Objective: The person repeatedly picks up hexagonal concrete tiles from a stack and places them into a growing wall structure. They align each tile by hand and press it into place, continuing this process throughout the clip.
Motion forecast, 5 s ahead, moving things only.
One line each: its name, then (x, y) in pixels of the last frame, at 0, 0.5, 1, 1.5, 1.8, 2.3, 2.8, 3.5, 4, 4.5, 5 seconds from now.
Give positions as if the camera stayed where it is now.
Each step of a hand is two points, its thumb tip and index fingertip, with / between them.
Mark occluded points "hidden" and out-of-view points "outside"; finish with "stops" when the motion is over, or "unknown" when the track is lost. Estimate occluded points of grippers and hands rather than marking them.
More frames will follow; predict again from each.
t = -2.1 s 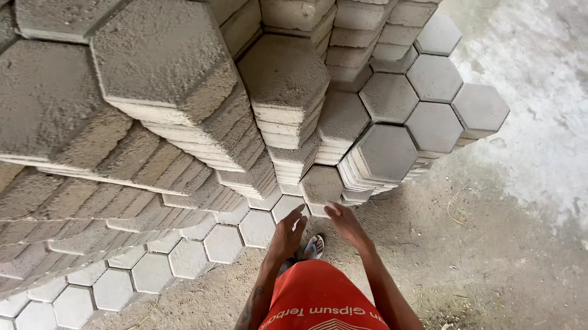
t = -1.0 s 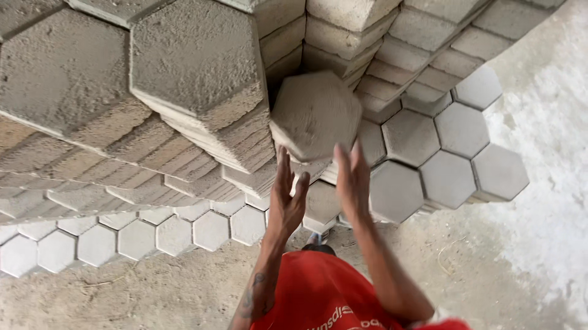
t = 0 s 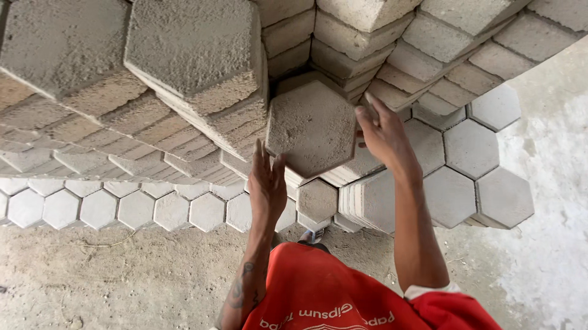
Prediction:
gray hexagonal concrete tile: (311, 127) (310, 132) (316, 143) (312, 215) (306, 250) (318, 211) (317, 210) (320, 202) stops
left hand: (283, 156)/(258, 138) (277, 154)/(264, 136) (274, 161)/(267, 135) (274, 217)/(275, 195) (280, 245)/(282, 230) (305, 208)/(301, 195) (299, 213)/(300, 210) (299, 203)/(302, 203) (296, 202)/(297, 197) (309, 228)/(314, 212) (315, 228)/(315, 209)
right hand: (357, 110)/(366, 96) (353, 119)/(364, 116) (352, 152)/(365, 141) (333, 227)/(348, 223) (327, 254)/(335, 255) (331, 215)/(340, 217) (328, 219)/(334, 219) (333, 221)/(333, 219) (316, 217)/(333, 208) (322, 239)/(332, 242) (330, 235)/(340, 232)

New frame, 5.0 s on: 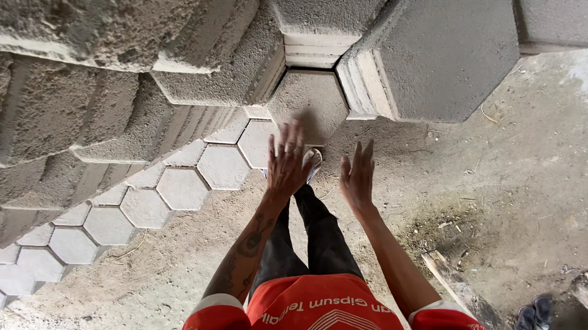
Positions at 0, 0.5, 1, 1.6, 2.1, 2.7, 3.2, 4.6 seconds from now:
left hand: (317, 156)/(303, 129) (287, 161)/(262, 130) (314, 141)/(294, 111) (287, 163)/(261, 144) (328, 144)/(312, 114) (311, 136)/(287, 109) (316, 118)/(305, 97) (188, 233)/(193, 179)
right hand: (344, 155)/(358, 140) (315, 190)/(306, 163) (327, 168)/(323, 148) (289, 113)/(290, 82) (329, 174)/(351, 156) (334, 147)/(352, 135) (326, 148)/(338, 122) (308, 212)/(318, 180)

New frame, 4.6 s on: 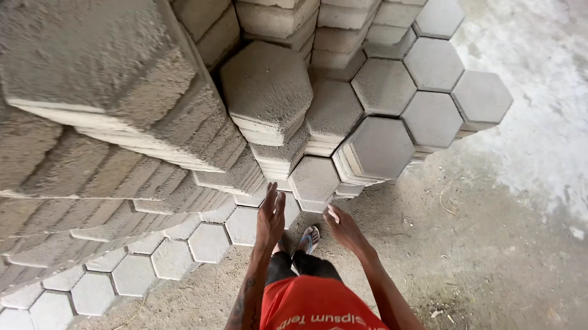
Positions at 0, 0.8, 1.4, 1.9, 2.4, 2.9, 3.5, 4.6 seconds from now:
gray hexagonal concrete tile: (266, 82) (266, 82) (278, 94) (281, 95) (283, 105) (291, 111) (294, 126) (322, 178)
left hand: (283, 192)/(277, 182) (293, 135)/(254, 124) (275, 130)/(249, 131) (275, 137)/(248, 134) (270, 132)/(242, 127) (267, 136)/(233, 119) (263, 145)/(247, 122) (309, 180)/(297, 171)
right hand: (323, 213)/(327, 204) (318, 95)/(319, 90) (317, 139)/(318, 132) (318, 101)/(320, 101) (312, 83)/(316, 69) (322, 100)/(330, 87) (328, 135)/(342, 120) (339, 184)/(347, 180)

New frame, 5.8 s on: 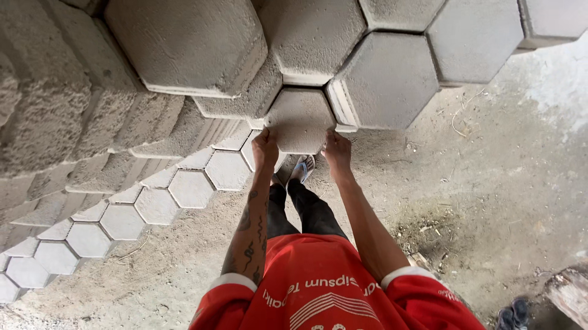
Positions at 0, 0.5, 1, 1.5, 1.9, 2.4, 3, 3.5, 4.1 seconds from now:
gray hexagonal concrete tile: (300, 121) (300, 123) (299, 123) (298, 134) (299, 134) (302, 142) (301, 140) (300, 120) (297, 120)
left hand: (274, 134)/(273, 130) (276, 133)/(278, 133) (273, 140)/(263, 123) (276, 150)/(253, 140) (296, 170)/(291, 169) (289, 172)/(282, 166) (277, 158)/(269, 150) (271, 139)/(278, 145) (270, 131)/(267, 127)
right hand: (330, 135)/(326, 134) (325, 139)/(329, 136) (318, 148)/(326, 143) (322, 152)/(332, 148) (323, 135)/(328, 129) (329, 148)/(335, 146) (325, 153)/(327, 156) (324, 129)/(321, 140) (322, 132)/(320, 138)

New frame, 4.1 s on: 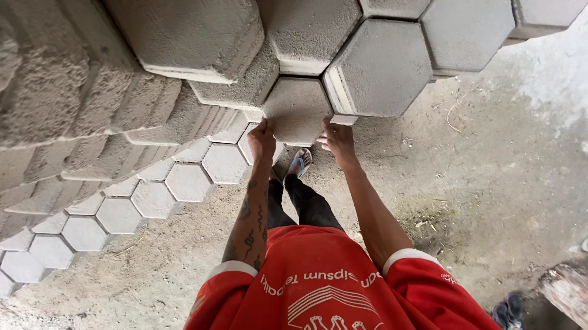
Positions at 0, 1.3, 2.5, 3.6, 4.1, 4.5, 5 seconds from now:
gray hexagonal concrete tile: (180, 27) (180, 27) (180, 27) (180, 27) (180, 27) (202, 42) (214, 46)
left hand: (270, 121)/(267, 117) (306, 158)/(298, 123) (290, 167)/(286, 137) (220, 169)/(210, 142) (186, 104)/(168, 81) (178, 100)/(150, 89) (190, 100)/(170, 90)
right hand: (323, 121)/(320, 128) (331, 157)/(339, 139) (316, 149)/(319, 130) (268, 124)/(294, 105) outside (247, 60)/(264, 51) outside

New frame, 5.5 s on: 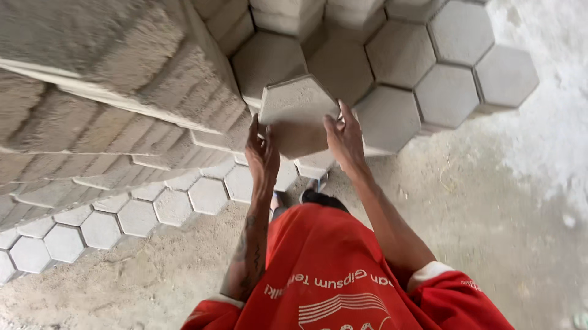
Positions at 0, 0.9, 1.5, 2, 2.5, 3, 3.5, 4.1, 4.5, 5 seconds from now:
gray hexagonal concrete tile: (299, 116) (318, 156) (317, 155) (321, 142) stops
left hand: (270, 123)/(256, 113) (303, 156)/(293, 141) (300, 180)/(300, 159) (304, 167)/(304, 146) (305, 169)/(304, 147) (302, 177)/(297, 150) (269, 139)/(268, 129) (271, 136)/(269, 128) (283, 165)/(285, 158) (320, 178)/(324, 156)
right hand: (328, 118)/(339, 101) (332, 166)/(347, 158) (319, 186)/(333, 164) (322, 173)/(337, 151) (321, 176)/(336, 153) (325, 181)/(342, 156) (317, 121)/(321, 107) (293, 76)/(306, 60) (304, 150)/(308, 130) (341, 194)/(352, 196)

